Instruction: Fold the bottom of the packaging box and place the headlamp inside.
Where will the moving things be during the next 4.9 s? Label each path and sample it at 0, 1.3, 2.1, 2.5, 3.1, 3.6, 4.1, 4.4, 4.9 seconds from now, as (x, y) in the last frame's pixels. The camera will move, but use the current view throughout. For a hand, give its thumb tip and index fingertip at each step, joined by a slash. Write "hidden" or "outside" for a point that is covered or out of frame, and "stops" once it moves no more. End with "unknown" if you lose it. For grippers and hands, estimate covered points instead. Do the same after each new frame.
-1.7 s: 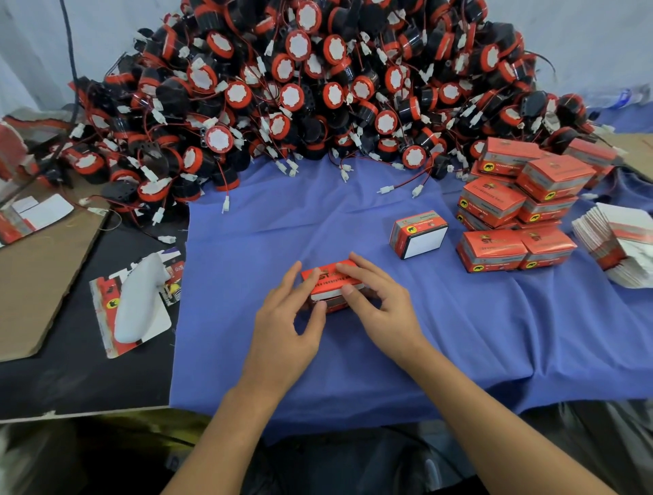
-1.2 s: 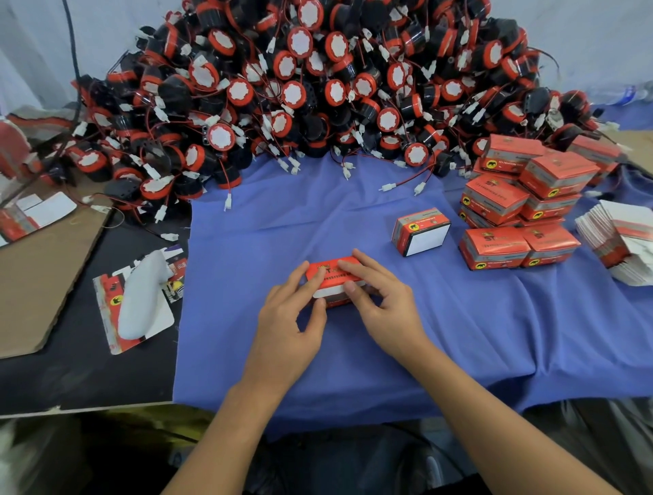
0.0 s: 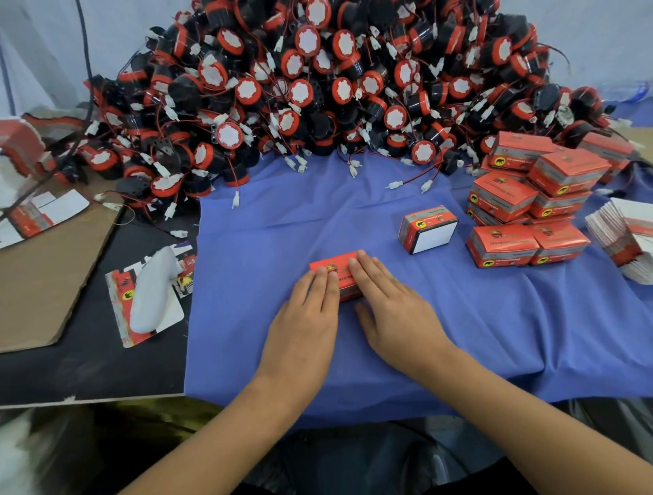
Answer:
red headlamp packaging box: (339, 276) (502, 221) (510, 224) stops
red headlamp packaging box: (638, 227) (638, 227) (638, 227) outside outside (481, 242) (340, 258) (344, 252) (345, 267)
left hand: (317, 312)/(331, 265) (469, 263)/(472, 210) (642, 276)/(641, 244) (640, 252)/(641, 260) (629, 231)/(644, 212) (439, 246)/(430, 222) (319, 278)/(291, 243) (327, 287)/(300, 245) (316, 282)/(310, 269)
right hand: (362, 301)/(355, 257) (515, 254)/(538, 220) (642, 260)/outside (631, 256)/(649, 239) outside (564, 272)/(556, 244) (352, 273)/(395, 227) (347, 276)/(384, 231) (373, 269)/(382, 230)

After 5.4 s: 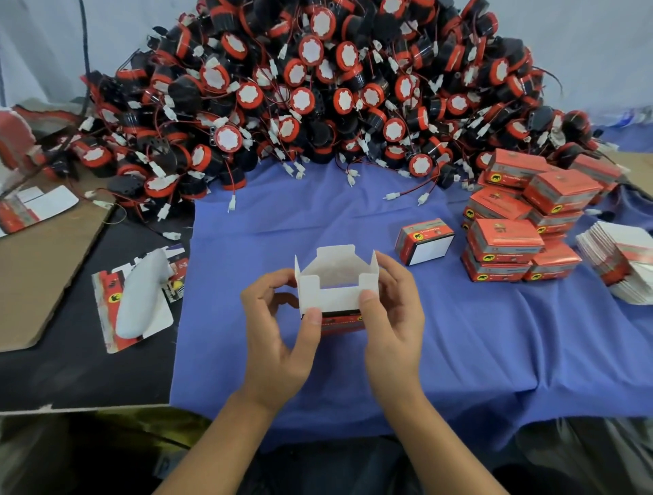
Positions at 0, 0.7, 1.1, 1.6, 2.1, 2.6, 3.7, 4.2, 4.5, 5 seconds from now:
red headlamp packaging box: (338, 292) (342, 301) (357, 304) (358, 302) (361, 297) (360, 301) (346, 305) (317, 307) (322, 292) (327, 295)
left hand: (311, 303)/(286, 268) (322, 306)/(328, 296) (335, 288)/(347, 262) (338, 289)/(362, 274) (342, 292)/(359, 278) (353, 292)/(355, 256) (375, 378)/(381, 259) (354, 327)/(274, 248) (333, 326)/(283, 242) (271, 195)/(271, 183)
right hand: (365, 290)/(373, 255) (378, 286)/(371, 281) (383, 291)/(369, 277) (372, 285)/(361, 275) (370, 293)/(359, 268) (367, 286)/(359, 270) (360, 288)/(359, 259) (353, 314)/(350, 277) (354, 323)/(349, 274) (362, 207)/(353, 194)

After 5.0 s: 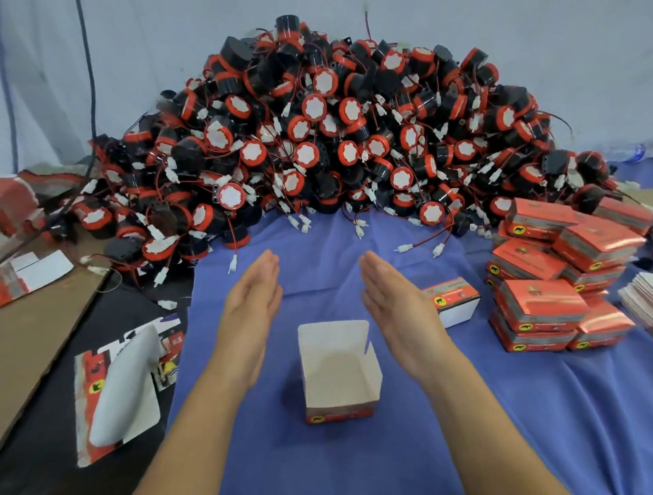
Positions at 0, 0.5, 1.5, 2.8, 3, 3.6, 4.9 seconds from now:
red headlamp packaging box: (340, 378) (340, 378) (340, 378) (337, 373) (336, 373) (335, 372) (325, 363)
red and black headlamp: (326, 188) (296, 183) (318, 233) (336, 383) (329, 384) (327, 384) (312, 387)
left hand: (274, 266)/(274, 249) (297, 199)/(291, 176) (335, 253)/(315, 206) (340, 370)/(339, 372) (337, 370)/(336, 361) (333, 371)/(324, 373) (332, 406)/(302, 364)
right hand: (375, 272)/(364, 255) (304, 202)/(312, 183) (346, 240)/(342, 221) (364, 344)/(347, 334) (354, 339)/(354, 340) (338, 351)/(335, 347) (308, 370)/(308, 372)

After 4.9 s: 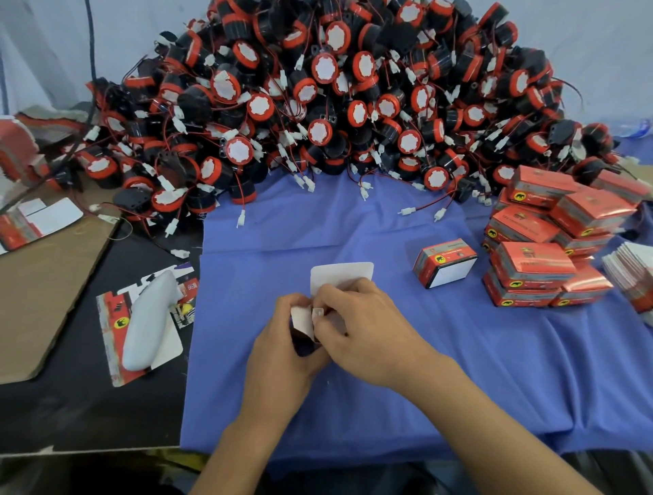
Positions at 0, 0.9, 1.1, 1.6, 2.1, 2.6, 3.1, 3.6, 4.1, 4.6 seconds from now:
red headlamp packaging box: (333, 310) (332, 312) (332, 313) (333, 311) (333, 312) (350, 321) (347, 331) stops
red and black headlamp: (329, 322) (326, 328) (327, 328) (324, 329) (333, 322) (350, 338) (350, 338) hidden hidden hidden
left hand: (341, 343)/(314, 308) (342, 348)/(316, 307) (344, 346)/(314, 306) (346, 348)/(316, 308) (333, 354)/(317, 305) (355, 348)/(325, 314) (324, 329)/(320, 302) (317, 351)/(327, 325) (332, 337)/(339, 312) (338, 336)/(338, 309)
right hand: (320, 312)/(319, 315) (315, 332)/(318, 323) (324, 329)/(316, 325) (326, 309)/(317, 313) (328, 338)/(325, 340) (388, 311)/(395, 283) (372, 321)/(359, 306) (368, 345)/(352, 312) (364, 326)/(347, 308) (358, 331)/(348, 307)

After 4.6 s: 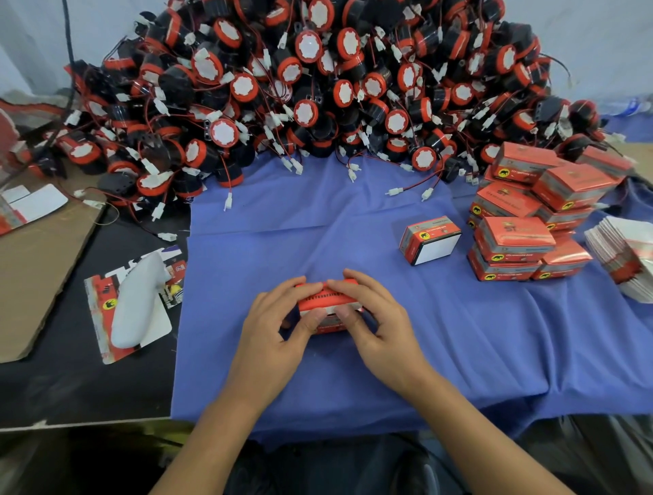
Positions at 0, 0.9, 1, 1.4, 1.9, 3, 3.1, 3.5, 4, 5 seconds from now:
red headlamp packaging box: (330, 308) (322, 304) (326, 303) (342, 300) (449, 270) (462, 255) stops
red headlamp packaging box: hidden hidden hidden outside outside outside outside outside outside (384, 271)
left hand: (322, 310)/(322, 284) (308, 324)/(305, 291) (307, 328)/(304, 292) (328, 315)/(323, 286) (429, 279)/(432, 269) (652, 288)/outside (649, 284)/outside (649, 268)/(635, 273) outside (343, 301)/(328, 248)
right hand: (343, 305)/(332, 282) (348, 325)/(338, 287) (357, 331)/(339, 289) (360, 323)/(368, 281) (472, 290)/(481, 279) (652, 289)/outside outside (638, 288)/outside outside (444, 292)/(442, 259)

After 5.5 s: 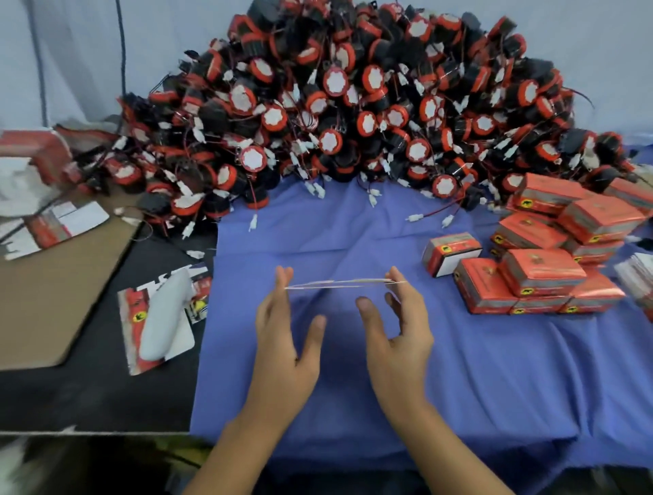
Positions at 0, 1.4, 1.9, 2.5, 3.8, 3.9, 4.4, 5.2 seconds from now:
red headlamp packaging box: (342, 284) (343, 321) (347, 326) (360, 326) (363, 342) (360, 342) (366, 339) (358, 367)
left hand: (319, 316)/(282, 268) (313, 334)/(286, 295) (314, 323)/(297, 299) (319, 315)/(329, 305) (348, 335)/(360, 312) (346, 334)/(356, 313) (358, 318)/(366, 293) (370, 409)/(355, 284)
right hand: (367, 299)/(390, 269) (371, 315)/(381, 275) (370, 345)/(368, 298) (397, 318)/(398, 317) (377, 341)/(369, 315) (373, 341)/(363, 311) (395, 313)/(379, 303) (382, 317)/(355, 313)

